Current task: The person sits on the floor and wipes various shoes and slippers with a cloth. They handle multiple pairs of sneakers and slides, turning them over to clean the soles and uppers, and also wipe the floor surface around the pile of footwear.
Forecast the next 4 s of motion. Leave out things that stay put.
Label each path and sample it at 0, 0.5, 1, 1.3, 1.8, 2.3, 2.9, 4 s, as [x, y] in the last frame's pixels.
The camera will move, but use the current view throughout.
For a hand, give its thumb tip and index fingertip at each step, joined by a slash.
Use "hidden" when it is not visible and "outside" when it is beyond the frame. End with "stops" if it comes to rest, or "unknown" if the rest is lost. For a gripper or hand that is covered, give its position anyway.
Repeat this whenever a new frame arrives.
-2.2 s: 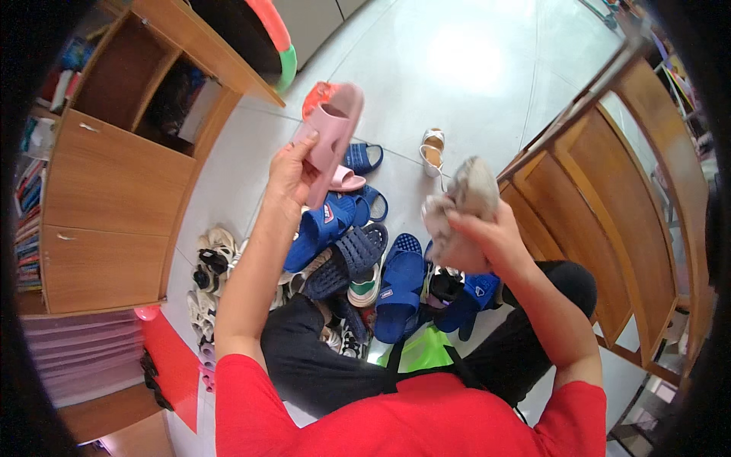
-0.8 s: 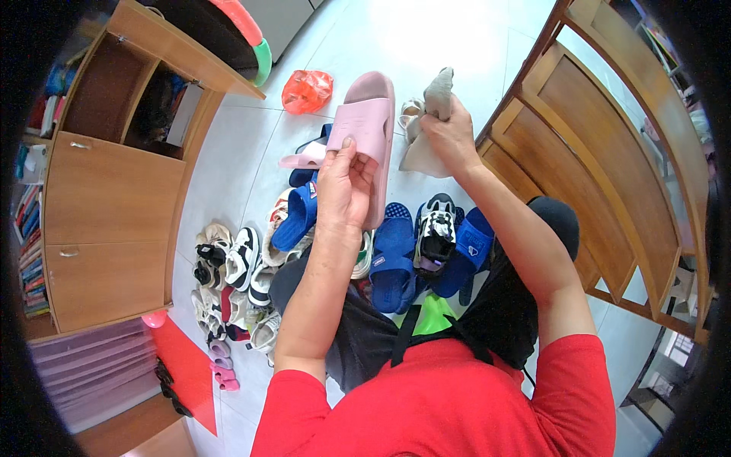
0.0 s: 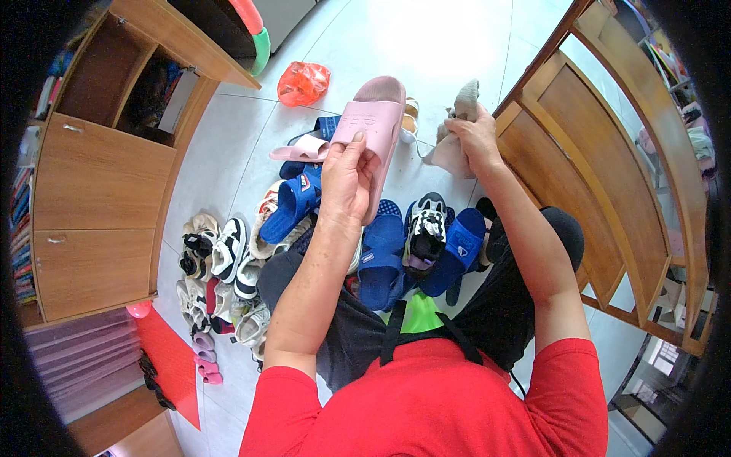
pink slide slipper: [371, 137] [366, 144] [358, 138] [357, 147] [328, 142] [329, 139] [339, 155] [349, 142]
gray-beige cleaning cloth: [456, 135] [386, 113] [394, 108] [399, 82] [353, 158] [354, 138] [353, 166] [388, 146]
left hand: [361, 135]/[356, 129] [373, 141]/[374, 126] [365, 148]/[369, 137] [345, 154]/[347, 142] [329, 152]/[328, 137] [330, 148]/[334, 140] [331, 156]/[334, 152] [322, 144]/[325, 141]
right hand: [449, 118]/[454, 107] [376, 142]/[381, 114] [387, 110]/[396, 93] [387, 83]/[403, 46] [352, 169]/[346, 151] [355, 153]/[348, 136] [360, 172]/[350, 158] [362, 150]/[376, 102]

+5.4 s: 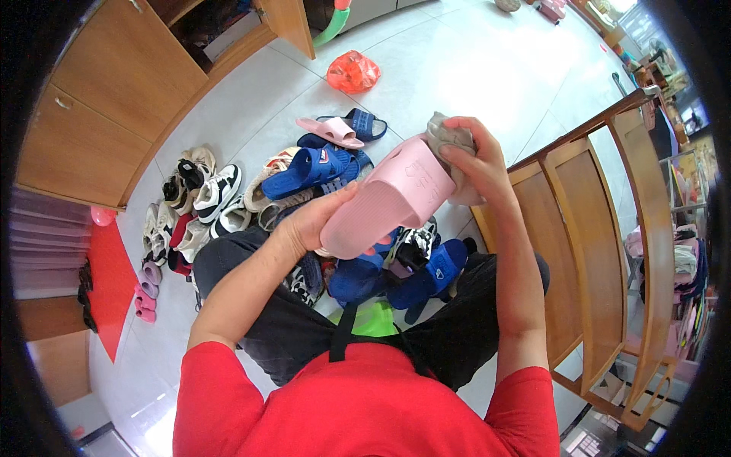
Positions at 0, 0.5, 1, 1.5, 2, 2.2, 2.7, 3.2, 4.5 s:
pink slide slipper: [391, 197] [372, 153] [381, 103] [413, 118] [375, 102] [406, 103] [352, 88] [392, 112] [398, 144]
gray-beige cleaning cloth: [452, 151] [404, 135] [409, 129] [404, 167] [366, 182] [387, 173] [397, 177] [426, 124] [393, 134]
left hand: [353, 175]/[386, 188] [352, 135]/[383, 139] [372, 119]/[394, 112] [391, 131]/[407, 129] [347, 101]/[386, 115] [372, 116]/[394, 121] [325, 93]/[344, 91] [366, 107]/[405, 111] [370, 129]/[404, 127]
right hand: [445, 147]/[446, 128] [426, 134]/[435, 115] [399, 136]/[437, 104] [408, 162]/[412, 138] [379, 198]/[378, 171] [399, 171]/[404, 149] [414, 177]/[414, 154] [430, 111]/[422, 101] [398, 154]/[403, 126]

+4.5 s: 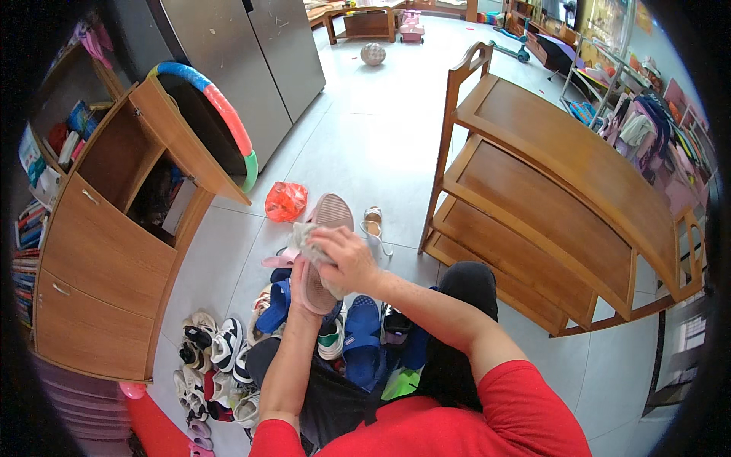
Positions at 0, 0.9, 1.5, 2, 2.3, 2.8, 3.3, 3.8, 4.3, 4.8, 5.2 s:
pink slide slipper: [324, 251] [328, 271] [322, 261] [323, 253] [331, 262] [325, 266] [324, 271] [318, 280] [316, 274] [289, 276] [294, 265]
gray-beige cleaning cloth: [313, 248] [340, 224] [324, 253] [315, 270] [358, 210] [346, 222] [342, 241] [331, 254] [322, 269] [396, 247] [405, 257]
left hand: [299, 252]/[322, 237] [309, 251]/[334, 236] [306, 248]/[327, 236] [303, 248]/[327, 239] [312, 249]/[337, 240] [309, 254]/[334, 244] [308, 256]/[335, 247] [305, 261]/[330, 249] [301, 261]/[324, 248] [297, 283]/[281, 265] [289, 275]/[289, 258]
right hand: [325, 259]/[316, 239] [340, 233]/[340, 213] [332, 247]/[328, 230] [323, 269]/[315, 250] [355, 212]/[358, 199] [349, 222]/[350, 204] [342, 238]/[343, 220] [335, 250]/[332, 228] [332, 266]/[321, 244] [391, 241]/[387, 231] [410, 260]/[402, 254]

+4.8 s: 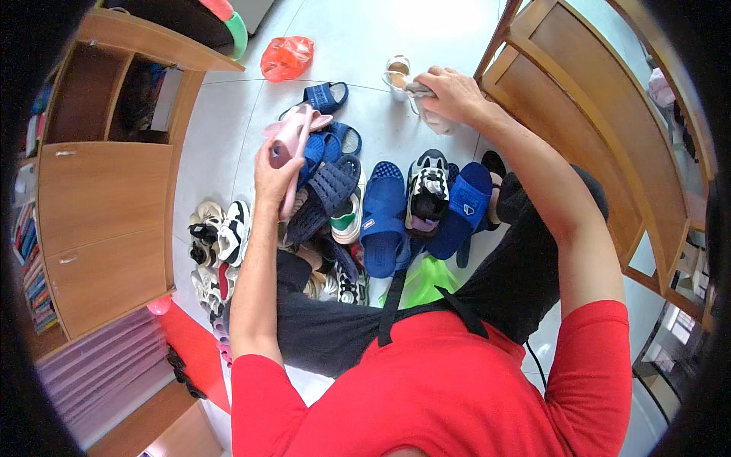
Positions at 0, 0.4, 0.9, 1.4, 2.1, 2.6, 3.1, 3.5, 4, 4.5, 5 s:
pink slide slipper: [290, 149] [300, 132] [342, 109] stops
gray-beige cleaning cloth: [431, 107] [440, 120] [428, 146] [432, 167] [403, 150] [387, 188] [373, 175] [382, 148] [400, 138] [427, 93] [428, 101]
white strappy sandal: [397, 77] [397, 77] [397, 77] [397, 77] [397, 77] [397, 77] [397, 77] [397, 77] [397, 77] [385, 73] [310, 73]
blue cross-strap slipper: [384, 219] [384, 219] [384, 219] [381, 214] [391, 233] [388, 236] [383, 233] [383, 238] [391, 237] stops
black and white sneaker: [427, 194] [427, 194] [427, 194] [428, 204] [433, 207] [440, 214] [432, 207] [433, 202] [438, 191] stops
left hand: [298, 159]/[277, 138] [292, 145]/[290, 124] [425, 172]/[419, 173] [433, 193]/[426, 192] [429, 191]/[424, 187] [439, 200]/[431, 197] [424, 198]/[421, 198] [427, 208]/[422, 214] [415, 176]/[412, 173] [394, 99]/[388, 94] [323, 99]/[309, 89]
right hand: [424, 99]/[418, 85] [447, 125]/[435, 115] [439, 160]/[430, 154] [444, 178]/[431, 172] [417, 159]/[403, 153] [401, 191]/[394, 193] [387, 189]/[372, 182] [396, 162]/[380, 152] [411, 156]/[401, 147] [435, 89]/[433, 79] [430, 97]/[428, 88]

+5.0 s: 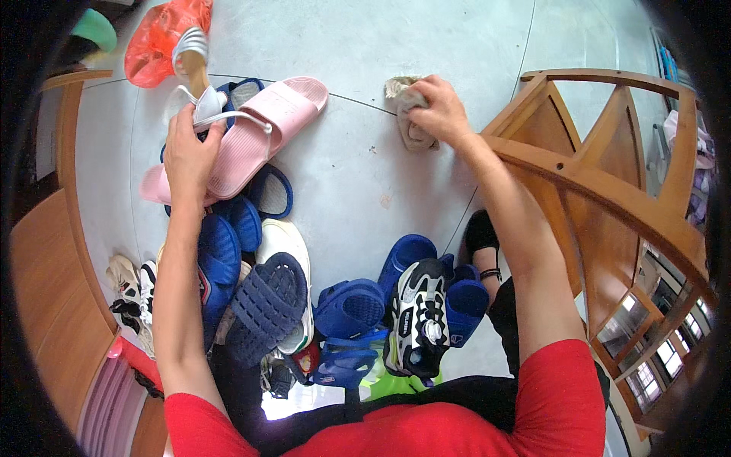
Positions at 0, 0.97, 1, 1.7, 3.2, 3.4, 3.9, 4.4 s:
gray-beige cleaning cloth: [411, 112] [534, 71] [526, 58] [430, 61] [466, 100] [409, 124] [440, 120] [395, 68]
white strappy sandal: [196, 80] [175, 69] stops
left hand: [226, 122]/[201, 105] [247, 119]/[223, 86] [247, 119]/[223, 86] [247, 133]/[227, 89] [319, 165]/[318, 155] [358, 175]/[359, 157] [363, 182]/[357, 158] [360, 77]/[369, 41]
right hand: [417, 107]/[414, 89] [534, 61]/[542, 54] [525, 52]/[532, 44] [445, 86]/[444, 57] [479, 123]/[472, 89] [430, 153]/[419, 124] [454, 156]/[449, 124] [424, 68]/[416, 37]

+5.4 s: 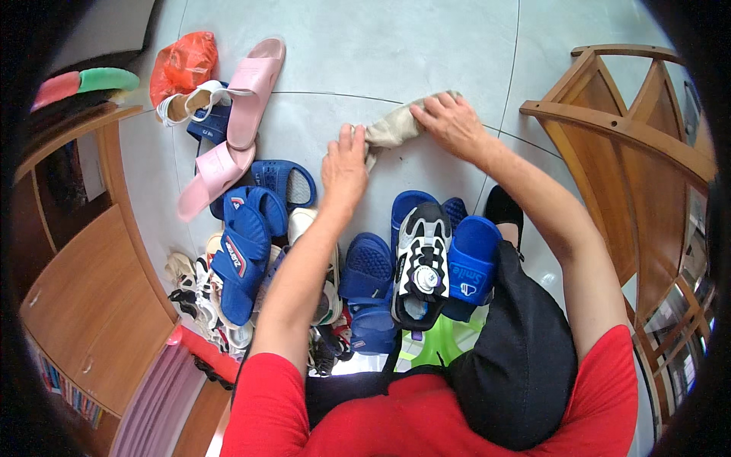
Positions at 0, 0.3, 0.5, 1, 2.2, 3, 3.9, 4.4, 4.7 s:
gray-beige cleaning cloth: [396, 126] [388, 133] [392, 136] [391, 133] [362, 153] [368, 153] [403, 149] [415, 148] [430, 142]
left hand: [355, 155]/[357, 125] [387, 169]/[366, 133] [416, 169]/[380, 134] [375, 129]/[367, 116] [366, 155]/[361, 146] [373, 151]/[374, 145] [396, 170]/[389, 156] [426, 158]/[414, 154] [429, 130]/[416, 123]
right hand: [432, 123]/[414, 104] [415, 148]/[416, 123] [406, 152]/[405, 145] [450, 125]/[446, 119] [402, 134]/[400, 127] [384, 160]/[384, 160] [436, 197]/[425, 192] [450, 203]/[441, 195] [533, 190]/[528, 186]

